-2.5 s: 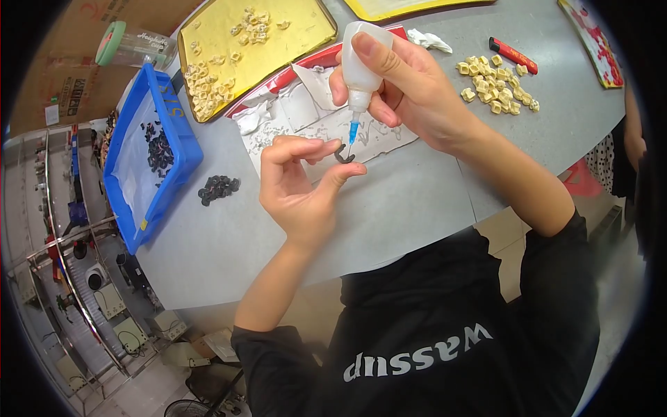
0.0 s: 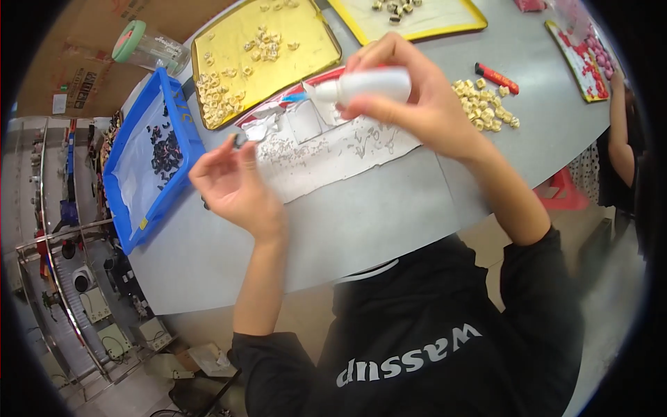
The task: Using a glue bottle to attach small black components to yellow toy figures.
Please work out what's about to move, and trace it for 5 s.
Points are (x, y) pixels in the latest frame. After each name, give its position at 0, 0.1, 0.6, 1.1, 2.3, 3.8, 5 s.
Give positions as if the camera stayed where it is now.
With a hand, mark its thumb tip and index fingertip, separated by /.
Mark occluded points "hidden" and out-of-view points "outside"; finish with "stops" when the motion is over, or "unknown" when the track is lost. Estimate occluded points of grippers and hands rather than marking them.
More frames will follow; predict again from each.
glue bottle with blue nozzle: (365, 87) (349, 120) (323, 143) stops
small black curved component: (238, 141) (209, 145) (229, 141) (276, 149) (285, 154) (324, 205) (327, 241)
yellow toy figure: hidden hidden hidden (360, 65) (294, 149) (331, 210) (333, 241)
left hand: (254, 145)/(222, 150) (222, 142)/(201, 153) (242, 138)/(217, 149) (295, 144)/(261, 155) (307, 156)/(271, 166) (354, 211)/(289, 222) (351, 230)/(292, 253)
right hand: (359, 99)/(357, 77) (347, 138)/(350, 109) (403, 115)/(407, 95) (375, 73)/(373, 64) (302, 146)/(294, 133) (341, 216)/(326, 149) (346, 250)/(331, 178)

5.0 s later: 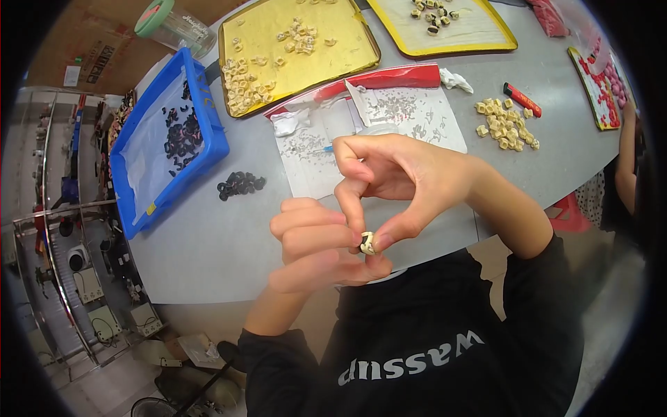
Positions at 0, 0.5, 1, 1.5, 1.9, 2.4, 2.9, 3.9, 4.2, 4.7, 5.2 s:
glue bottle with blue nozzle: (373, 133) (373, 133) (373, 133) (373, 133) (373, 133) (373, 133) (372, 142) (390, 30) (395, 39) (387, 78) (378, 90)
small black curved component: (364, 243) (363, 243) (361, 245) (362, 243) (359, 242) (381, 217) (396, 199) stops
yellow toy figure: (369, 244) (368, 244) (366, 246) (368, 244) (365, 242) (387, 216) (402, 199) stops
small black curved component: hidden hidden hidden hidden hidden hidden hidden (231, 184) (353, 148) (358, 159) (361, 165)
left hand: (385, 233)/(337, 254) (391, 239)/(331, 250) (397, 248)/(356, 245) (386, 238)/(339, 259) (387, 234)/(323, 251) (384, 204)/(380, 192) (349, 210)/(357, 198) (231, 192)/(223, 186) (350, 157)/(346, 140) (369, 170)/(322, 137) (372, 175)/(323, 145)
right hand: (383, 254)/(375, 180) (383, 256)/(374, 182) (382, 257)/(372, 185) (384, 255)/(374, 183) (381, 252)/(373, 182) (387, 133)/(397, 103) (391, 149)/(385, 120) (418, 18)/(390, 29) (419, 18)/(388, 27) (397, 43)/(373, 63) (387, 54)/(368, 77)

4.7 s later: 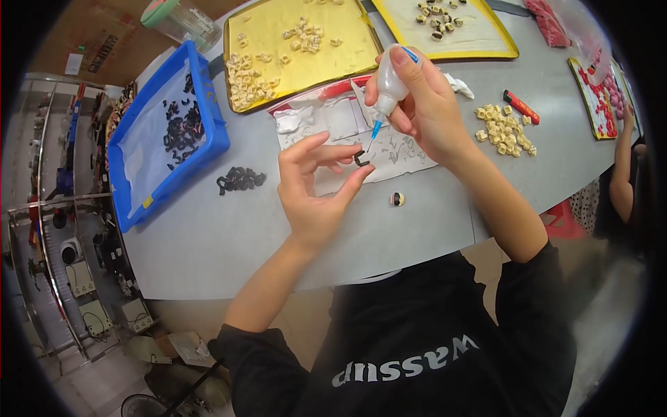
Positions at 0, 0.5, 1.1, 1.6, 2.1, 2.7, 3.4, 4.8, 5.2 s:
glue bottle with blue nozzle: (393, 81) (384, 92) (383, 93) (386, 91) (383, 91) (397, 78) hidden (326, 163) (326, 163)
small black curved component: (360, 160) (362, 165) (360, 165) (360, 167) (363, 168) (352, 164) (273, 140) (325, 147) (329, 152)
left hand: (369, 170)/(325, 136) (372, 175)/(326, 144) (370, 175)/(325, 144) (370, 176)/(323, 144) (372, 177)/(326, 145) (363, 172)/(305, 143) (287, 143)/(229, 144) (336, 155)/(287, 145) (343, 160)/(293, 151)
right hand: (403, 47)/(379, 66) (394, 58)/(373, 80) (391, 61)/(371, 80) (394, 58)/(377, 79) (395, 61)/(374, 77) (411, 47)/(382, 66) (339, 180)/(341, 160) (357, 149)/(351, 137) (357, 153)/(347, 143)

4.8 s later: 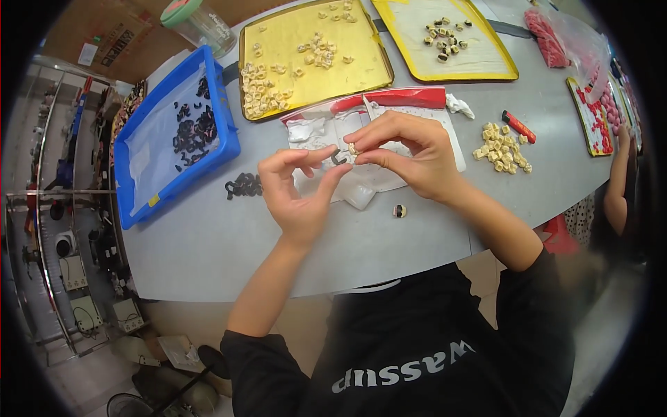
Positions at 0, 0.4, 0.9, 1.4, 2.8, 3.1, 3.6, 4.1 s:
small black curved component: (337, 158) (340, 164) (354, 181) (354, 184) (357, 187) (360, 186) (361, 203) (370, 211)
yellow toy figure: (352, 150) (347, 158) (361, 178) (362, 181) (364, 185) (365, 188) (364, 207) (371, 217)
left hand: (346, 166)/(302, 154) (353, 171)/(307, 160) (363, 189)/(325, 181) (364, 192)/(329, 186) unknown
right hand: (367, 162)/(362, 150) (367, 166)/(358, 156) (368, 177)/(364, 159) (370, 179)/(379, 153) (369, 185)/(384, 153) (369, 188)/(384, 153) (371, 211)/(359, 183) (379, 232)/(367, 217)

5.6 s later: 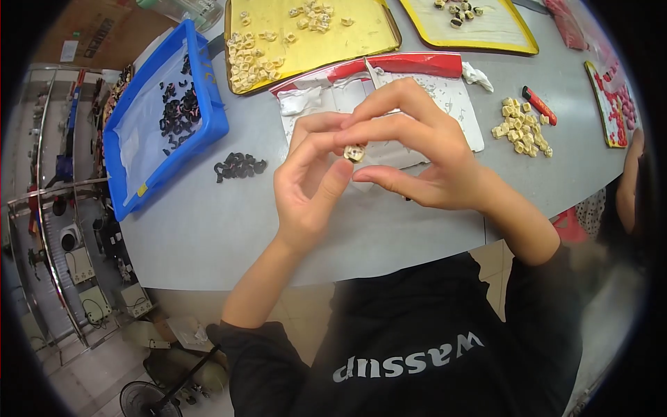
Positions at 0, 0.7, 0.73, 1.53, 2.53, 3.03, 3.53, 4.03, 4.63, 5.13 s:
yellow toy figure: (354, 153) (360, 173) (360, 174) hidden hidden hidden hidden hidden hidden hidden
left hand: (351, 168)/(357, 141) (353, 185)/(359, 162) (354, 186)/(358, 162) (347, 177)/(352, 159) (317, 157)/(322, 109) (313, 135)/(318, 104) (312, 117)/(321, 96) (321, 139)/(326, 102) (336, 160)/(339, 117) (345, 163)/(330, 144)
right hand: (366, 169)/(355, 142) (367, 184)/(357, 161) (367, 184)/(358, 161) (362, 182)/(355, 165) (333, 183)/(334, 175) (332, 174)/(325, 165) (336, 161)/(333, 153) (336, 172)/(336, 163) (341, 172)/(343, 164) (348, 175)/(347, 165)

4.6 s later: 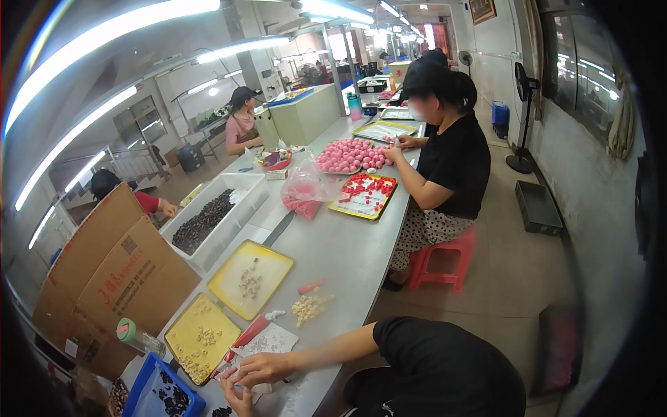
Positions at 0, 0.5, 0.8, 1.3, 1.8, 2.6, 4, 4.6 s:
glue bottle with blue nozzle: hidden hidden hidden hidden hidden hidden (257, 384) (241, 367)
left hand: (245, 385)/(240, 372) (253, 386)/(245, 384) (254, 388)/(249, 386) (255, 389)/(248, 386) (239, 386)/(236, 376) (247, 404)/(243, 389) outside outside
right hand: (251, 389)/(246, 384) (254, 388)/(246, 383) (256, 390)/(250, 385) (257, 391)/(250, 386) (244, 387)/(239, 384) (269, 413)/(262, 411) (271, 387)/(258, 371) (251, 374)/(239, 361)

